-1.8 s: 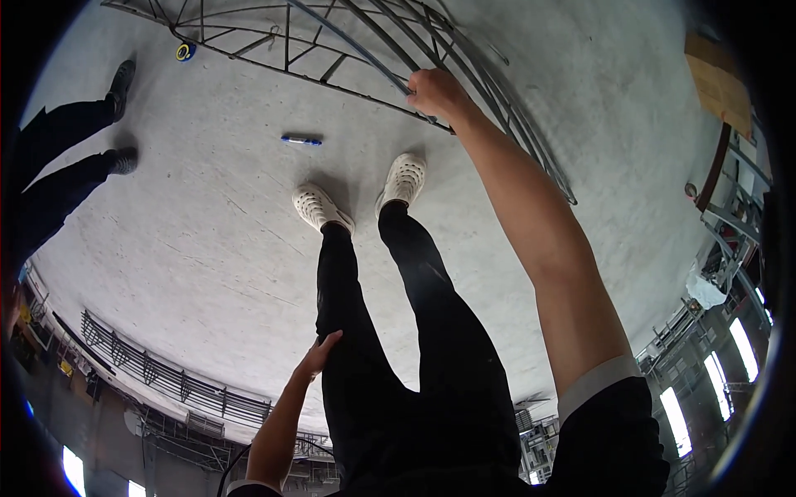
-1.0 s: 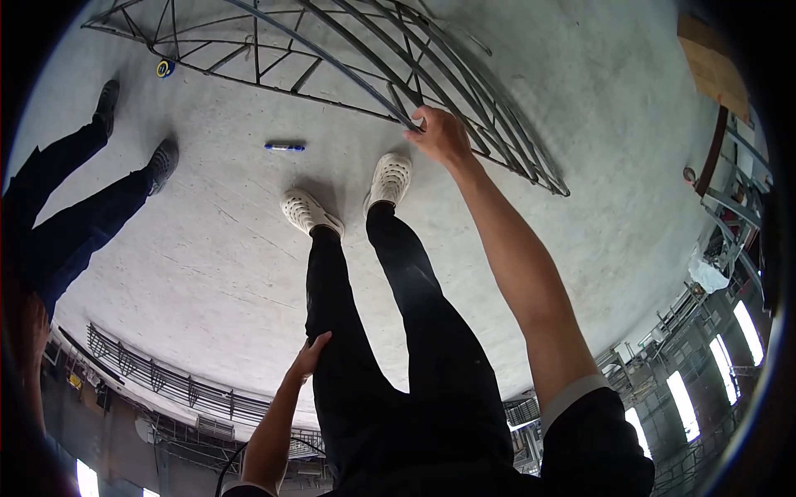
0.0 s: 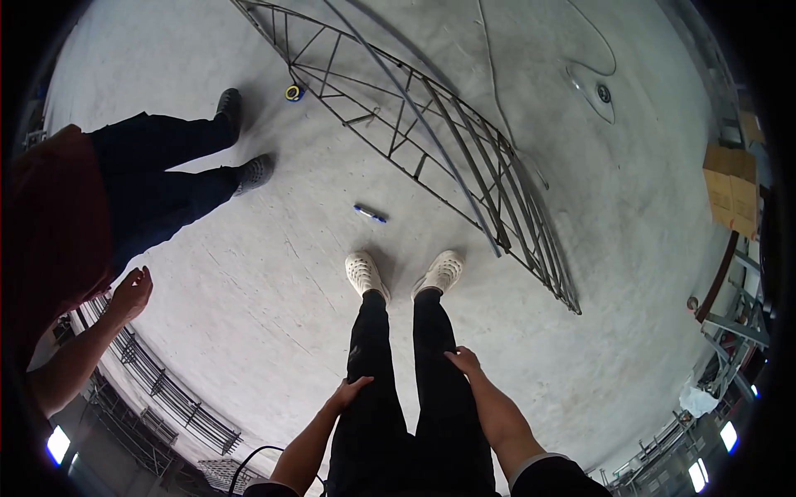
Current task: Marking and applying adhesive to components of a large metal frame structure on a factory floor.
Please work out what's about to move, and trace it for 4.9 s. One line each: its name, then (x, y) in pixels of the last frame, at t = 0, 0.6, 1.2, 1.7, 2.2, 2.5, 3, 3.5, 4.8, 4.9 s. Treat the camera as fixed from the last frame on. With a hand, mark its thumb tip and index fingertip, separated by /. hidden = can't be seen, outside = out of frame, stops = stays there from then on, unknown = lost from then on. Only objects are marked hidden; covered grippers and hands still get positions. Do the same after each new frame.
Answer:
left hand: (369, 378)/(360, 382) (405, 329)/(389, 313) (272, 295)/(276, 299) (350, 303)/(348, 298) (298, 267)/(307, 268) (311, 316)/(315, 319) (307, 276)/(314, 276) (321, 309)/(325, 312) (313, 306)/(323, 310) (313, 296)/(317, 293)
right hand: (439, 355)/(450, 349) (395, 243)/(407, 255) (580, 351)/(577, 351) (553, 405)/(551, 400) (536, 391)/(534, 385) (525, 394)/(523, 391) (564, 392)/(560, 383) (539, 411)/(536, 406) (491, 393)/(495, 387) (482, 393)/(488, 385)

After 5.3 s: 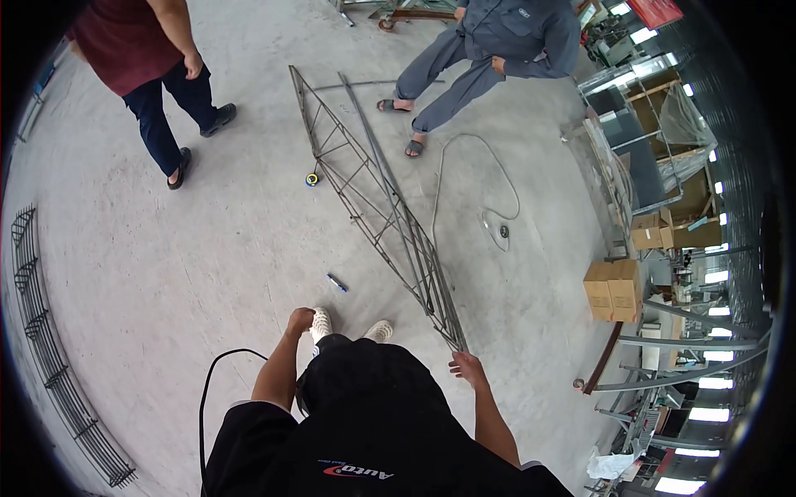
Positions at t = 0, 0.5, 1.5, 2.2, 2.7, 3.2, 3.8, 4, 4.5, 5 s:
left hand: (311, 311)/(315, 314) (309, 320)/(305, 320) (309, 312)/(300, 312) (308, 324)/(291, 316) (376, 295)/(382, 277) (383, 291)/(398, 277) stops
right hand: (453, 353)/(450, 356) (433, 371)/(431, 373) (437, 364)/(438, 369) (428, 374)/(427, 376) (393, 295)/(404, 280) (401, 301)/(407, 286) (420, 286)/(423, 286) stops

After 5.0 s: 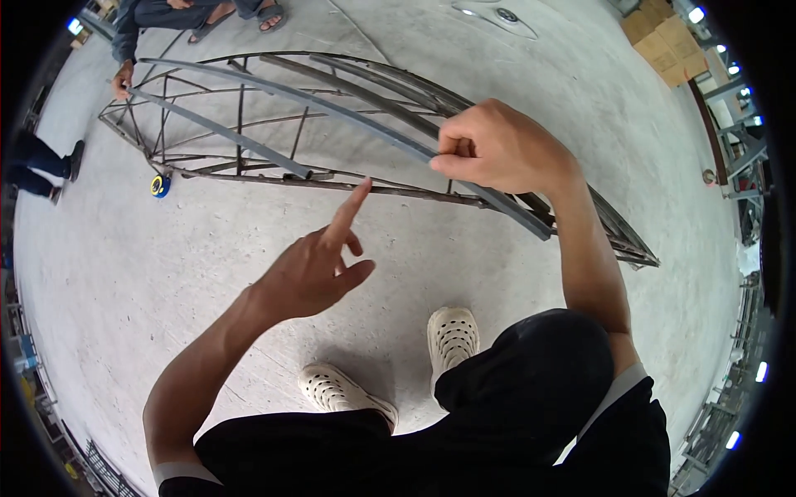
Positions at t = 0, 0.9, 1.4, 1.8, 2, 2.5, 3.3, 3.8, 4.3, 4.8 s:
blue and white marker pen: (295, 300) (295, 300) (300, 306) (300, 345) stops
left hand: (369, 266)/(358, 185) (290, 284)/(282, 269) (291, 316)/(284, 298) (306, 294)/(297, 283) (317, 297)/(313, 271) (317, 290)/(310, 273) (316, 299)/(307, 280) (313, 297)/(305, 281) (325, 285)/(317, 269) (314, 298)/(306, 282)
right hand: (447, 165)/(462, 165) (441, 159)/(456, 157) (444, 152)/(461, 146) (439, 169)/(447, 156) (433, 152)/(429, 124) (420, 174)/(406, 139) (387, 323)/(379, 289) (380, 317)/(373, 281) (394, 362)/(390, 334) (358, 394)/(355, 369)

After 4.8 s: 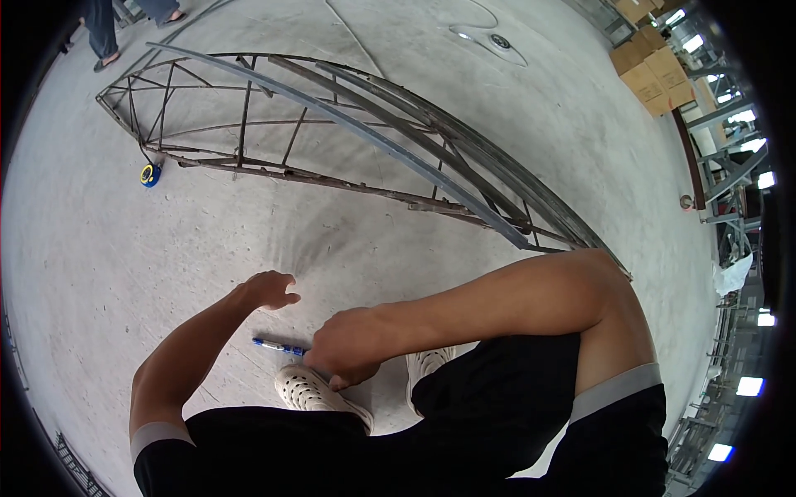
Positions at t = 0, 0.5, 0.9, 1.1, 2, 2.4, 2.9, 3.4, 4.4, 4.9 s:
left hand: (297, 299)/(289, 283) (297, 301)/(290, 285) (312, 297)/(304, 282) (312, 296)/(304, 281) (314, 293)/(306, 283) (313, 292)/(306, 277) stops
right hand: (341, 390)/(338, 366) (354, 384)/(347, 360) (356, 378)/(348, 351) (354, 375)/(338, 348) (354, 375)/(338, 349) (351, 374)/(336, 348) (353, 373)/(341, 348) (351, 371)/(337, 346) (350, 374)/(333, 351) (351, 380)/(334, 353)

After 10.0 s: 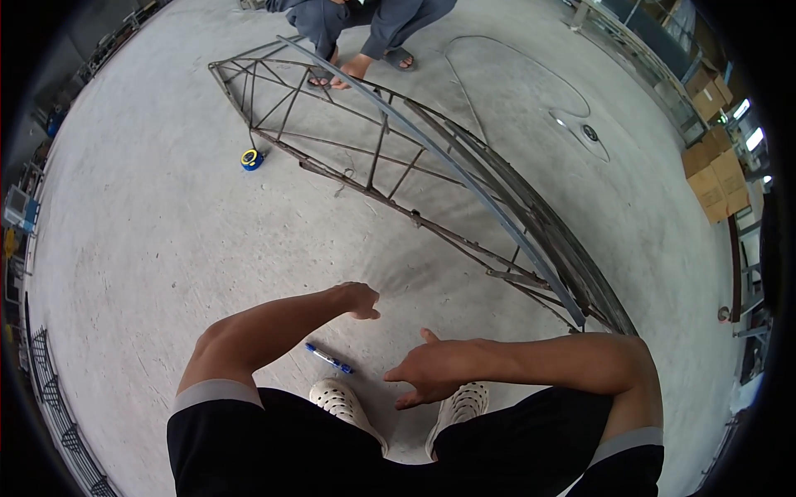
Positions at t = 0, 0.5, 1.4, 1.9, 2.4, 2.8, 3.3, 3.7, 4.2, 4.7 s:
long blue-grey metal tube: (423, 140) (423, 140) (391, 114) stops
right hand: (400, 409)/(391, 381) (393, 318)/(383, 290) (483, 203)/(490, 192) stops

